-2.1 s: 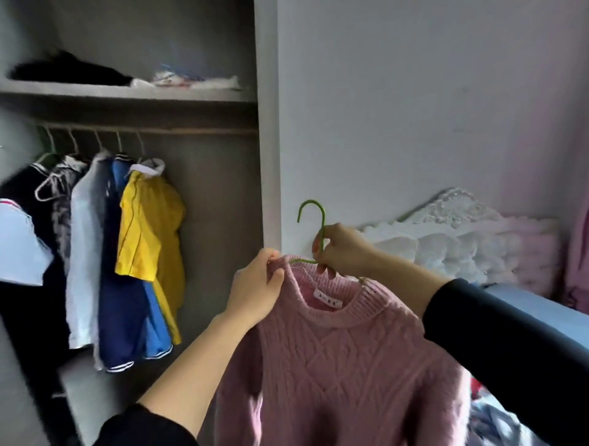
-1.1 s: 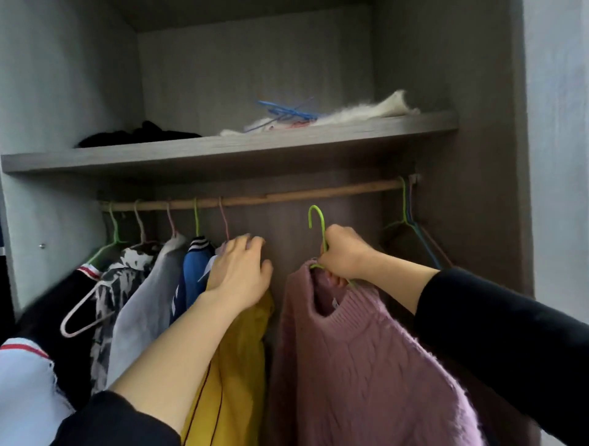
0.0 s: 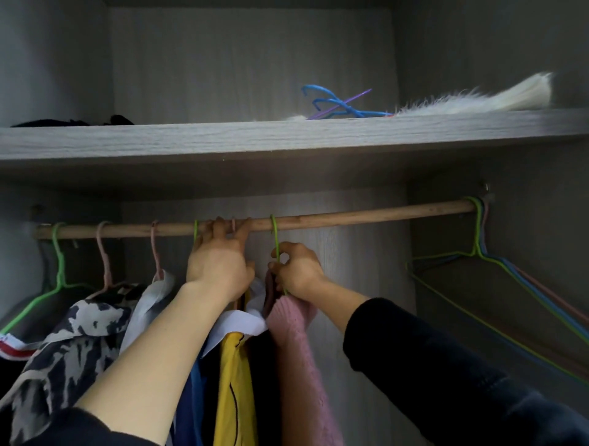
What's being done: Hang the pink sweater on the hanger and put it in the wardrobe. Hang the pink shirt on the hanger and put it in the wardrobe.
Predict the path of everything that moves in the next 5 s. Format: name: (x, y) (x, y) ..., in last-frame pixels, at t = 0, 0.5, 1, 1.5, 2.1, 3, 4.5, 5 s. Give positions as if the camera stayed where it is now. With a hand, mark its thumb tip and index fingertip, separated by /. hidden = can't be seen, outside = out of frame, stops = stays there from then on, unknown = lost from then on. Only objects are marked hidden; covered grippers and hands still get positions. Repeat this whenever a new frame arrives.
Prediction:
pink knit sweater: (302, 377) (298, 401) (298, 401) (298, 401) (298, 401) (298, 401) hidden hidden
green hanger: (277, 253) (279, 261) (282, 270) (282, 270) (282, 270) hidden hidden hidden
green hanger: (477, 255) (477, 255) (467, 255) (460, 256) (423, 235) hidden hidden hidden
left hand: (251, 255)/(248, 212) (315, 231)/(305, 199) (365, 225)/(355, 207) (364, 229)/(354, 208) (364, 233)/(356, 206) outside unknown
right hand: (272, 261)/(272, 255) (340, 264)/(341, 255) (484, 271)/(474, 245) (474, 259)/(475, 250) (422, 236)/(432, 255) unknown

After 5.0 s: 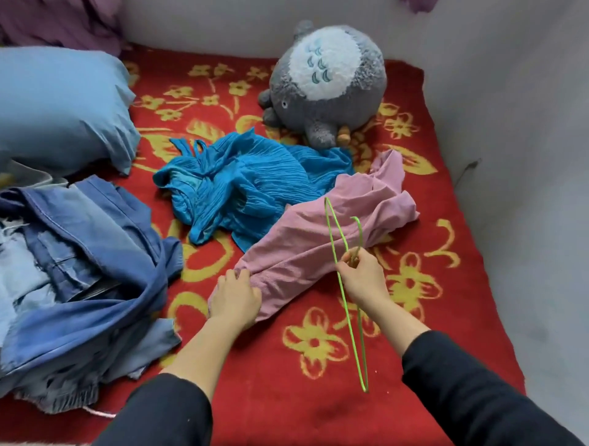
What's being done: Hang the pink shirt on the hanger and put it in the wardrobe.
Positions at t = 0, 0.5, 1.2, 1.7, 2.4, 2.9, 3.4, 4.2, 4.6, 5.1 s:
green hanger: (348, 257) (356, 239) (360, 263) (338, 309) (357, 297) (426, 220) outside outside (574, 140) (392, 204)
pink button shirt: (313, 235) (314, 236) (328, 243) (329, 244) (340, 244) (348, 238) (392, 203) (313, 377) (277, 377) (283, 386)
left hand: (251, 287)/(247, 275) (255, 274)/(241, 256) (294, 296)/(296, 294) (283, 321)/(297, 324) (318, 257)/(323, 257) (379, 139)/(393, 145) unknown
right hand: (341, 266)/(342, 266) (346, 246)/(351, 248) (344, 268)/(351, 278) (312, 307)/(322, 327) (344, 307)/(351, 311) (393, 241)/(399, 233) outside outside (534, 153)/(518, 157) (380, 205)/(378, 209)

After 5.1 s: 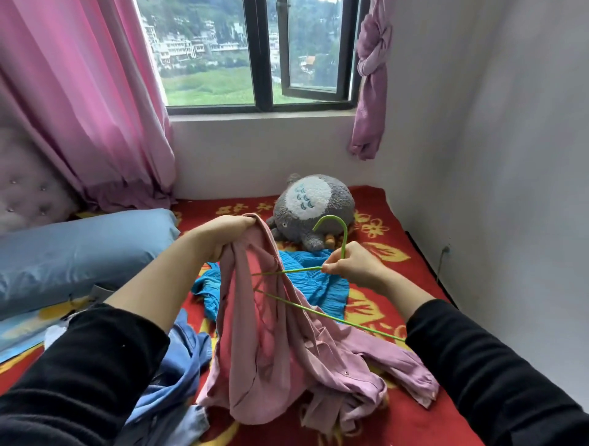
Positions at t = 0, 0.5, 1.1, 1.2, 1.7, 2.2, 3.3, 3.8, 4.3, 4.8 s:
green hanger: (331, 267) (322, 250) (313, 262) (308, 263) (293, 256) (291, 245) (133, 43) hidden hidden hidden
pink button shirt: (281, 340) (277, 335) (280, 339) (280, 340) (287, 332) (289, 328) (205, 314) outside hidden hidden
left hand: (255, 218)/(255, 233) (276, 261)/(287, 247) (288, 254)/(285, 265) (283, 256)/(279, 266) (264, 254)/(250, 265) (260, 248)/(244, 263) (42, 108)/(52, 118) unknown
right hand: (325, 268)/(326, 270) (313, 266)/(307, 268) (302, 292)/(310, 295) (308, 283)/(319, 290) (354, 259)/(353, 258) (356, 269)/(361, 268) (199, 70)/(251, 86) unknown

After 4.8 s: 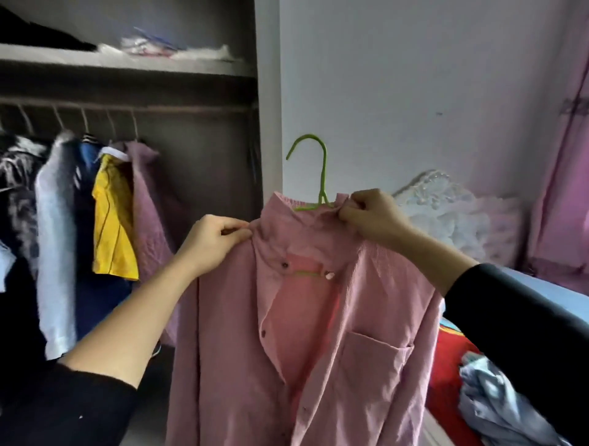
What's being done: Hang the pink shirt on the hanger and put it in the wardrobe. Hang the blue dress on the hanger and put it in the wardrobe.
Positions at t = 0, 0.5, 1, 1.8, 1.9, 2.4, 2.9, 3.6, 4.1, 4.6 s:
green hanger: (322, 198) (256, 194) (212, 160) (157, 113) (154, 112) (150, 125) hidden hidden hidden (143, 128)
pink button shirt: (304, 336) (270, 282) (235, 235) (189, 179) (187, 178) (185, 189) (177, 186) stops
blue hanger: hidden (252, 138) (252, 138) (252, 138) (252, 138) (252, 138) (251, 124) (240, 126) (230, 145) (285, 195)
left hand: (250, 231)/(256, 225) (224, 219)/(227, 216) (196, 180)/(198, 179) (145, 130)/(141, 101) (144, 132)/(140, 99) (151, 130)/(141, 100) (181, 117)/(175, 99) (187, 129)/(176, 101) (189, 133)/(177, 107) (230, 168)/(233, 157)
right hand: (343, 209)/(359, 219) (265, 207)/(281, 208) (218, 170)/(228, 176) (171, 121)/(177, 125) (171, 122)/(175, 124) (164, 137)/(170, 141) (225, 136)/(231, 131) (225, 126)/(231, 125) (216, 144)/(213, 148) (265, 196)/(262, 201)

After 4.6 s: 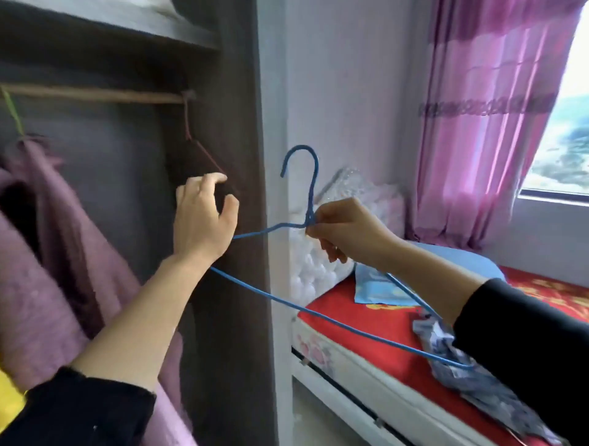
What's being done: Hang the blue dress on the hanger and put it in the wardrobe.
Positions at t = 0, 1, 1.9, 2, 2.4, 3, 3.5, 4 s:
blue hanger: (308, 223) outside outside outside outside outside outside outside
left hand: (229, 193)/(223, 176) outside outside outside outside/(581, 377) outside outside outside
right hand: (312, 233)/(315, 241) outside outside outside outside outside outside outside

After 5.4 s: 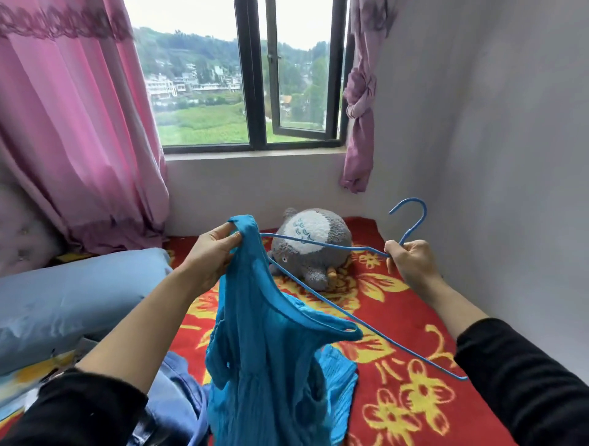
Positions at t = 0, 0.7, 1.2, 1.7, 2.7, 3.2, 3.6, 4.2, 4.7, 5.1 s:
blue hanger: (388, 254) (319, 254) (311, 272) (297, 276) (266, 301) (249, 246) (188, 203) hidden hidden hidden
blue dress: (271, 359) (270, 366) (286, 397) (281, 415) (291, 405) (287, 378) (254, 379) outside hidden hidden
left hand: (242, 233)/(253, 222) (271, 267)/(254, 275) (287, 279)/(280, 287) (272, 287)/(266, 298) (245, 312)/(244, 318) (229, 265)/(228, 270) (149, 244)/(144, 235) unknown
right hand: (387, 244)/(389, 271) (314, 250)/(327, 268) (309, 272)/(318, 272) (339, 375)/(346, 381) (373, 313)/(375, 307) (302, 239)/(298, 223) (250, 215)/(260, 230) unknown

